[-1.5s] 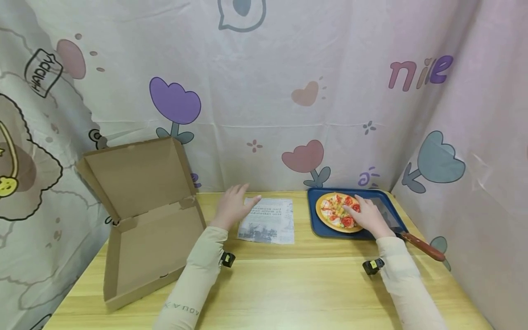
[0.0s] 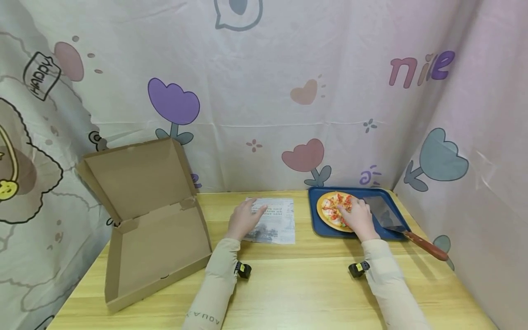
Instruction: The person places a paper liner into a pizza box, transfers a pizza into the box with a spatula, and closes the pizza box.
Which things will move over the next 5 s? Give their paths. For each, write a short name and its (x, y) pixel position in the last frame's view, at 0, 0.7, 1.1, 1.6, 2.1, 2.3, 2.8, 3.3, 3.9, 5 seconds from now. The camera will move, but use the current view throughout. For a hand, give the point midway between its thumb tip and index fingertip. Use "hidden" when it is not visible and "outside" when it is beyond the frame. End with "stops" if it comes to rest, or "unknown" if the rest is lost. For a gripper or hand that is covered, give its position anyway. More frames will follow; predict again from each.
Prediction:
white printed paper liner: (270, 221) (270, 221) (270, 221) (270, 221) (268, 222) (268, 221) (267, 222) (269, 220) (268, 219) (273, 209)
left hand: (256, 203) (248, 205) (242, 210) (239, 217) (239, 224) (239, 226) (239, 228) (239, 229) (240, 223) (245, 215)
right hand: (342, 202) (317, 200) (303, 201) (289, 209) (288, 212) (288, 212) (287, 213) (286, 213) (288, 213) (293, 213)

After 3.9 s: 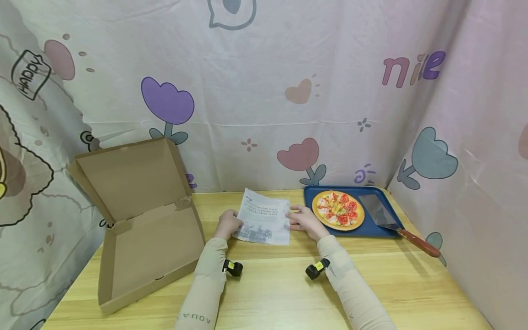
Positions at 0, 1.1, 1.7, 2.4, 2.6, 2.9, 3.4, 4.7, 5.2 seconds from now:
white printed paper liner: (264, 218) (268, 208) (273, 201) (269, 196) (268, 196) (268, 197) (266, 199) (265, 201) (260, 205)
left hand: (235, 223) (240, 215) (240, 209) (227, 211) (218, 213) (198, 220) (147, 230) (92, 263) (96, 259)
right hand: (283, 212) (288, 212) (293, 205) (293, 198) (292, 197) (292, 198) (289, 200) (288, 202) (283, 203)

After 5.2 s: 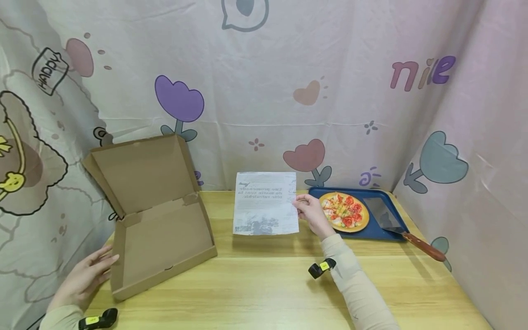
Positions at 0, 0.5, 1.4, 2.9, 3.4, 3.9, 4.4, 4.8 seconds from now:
white printed paper liner: (266, 204) (246, 204) (205, 210) (171, 224) (165, 231) (163, 236) (161, 239) (162, 240)
right hand: (289, 202) (268, 201) (228, 203) (190, 212) (182, 217) (180, 218) stops

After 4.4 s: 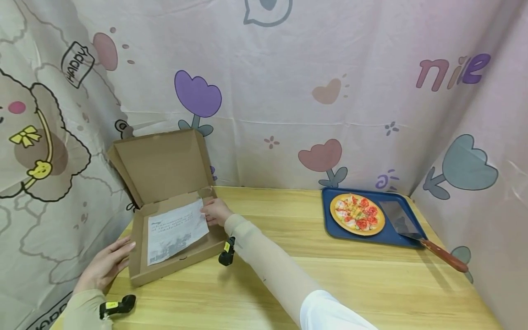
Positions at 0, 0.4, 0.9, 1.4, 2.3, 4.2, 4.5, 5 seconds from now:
right hand: (194, 211) (192, 213) (195, 211) (195, 209) (203, 206) (250, 212) (260, 209) (277, 207)

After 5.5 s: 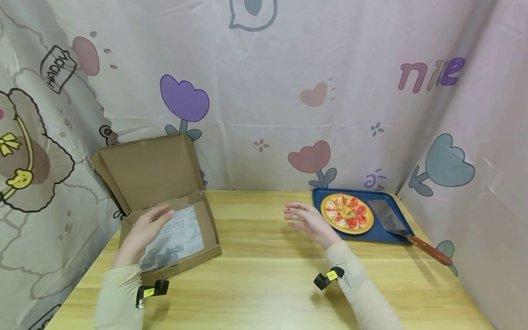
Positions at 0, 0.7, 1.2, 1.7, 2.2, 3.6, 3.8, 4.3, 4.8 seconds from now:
left hand: (163, 209) (196, 201) (218, 200) (234, 197) (256, 198) (302, 207) (304, 209) (309, 214) (312, 217)
right hand: (283, 208) (305, 207) (319, 209) (338, 206) (366, 201) (402, 221) (403, 225) (407, 230) (408, 233)

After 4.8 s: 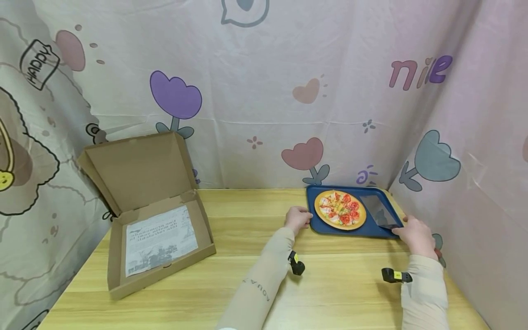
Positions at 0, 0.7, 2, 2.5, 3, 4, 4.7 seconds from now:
metal spatula with wooden handle: (396, 229) (397, 230) hidden hidden (412, 215) (412, 212) (413, 216)

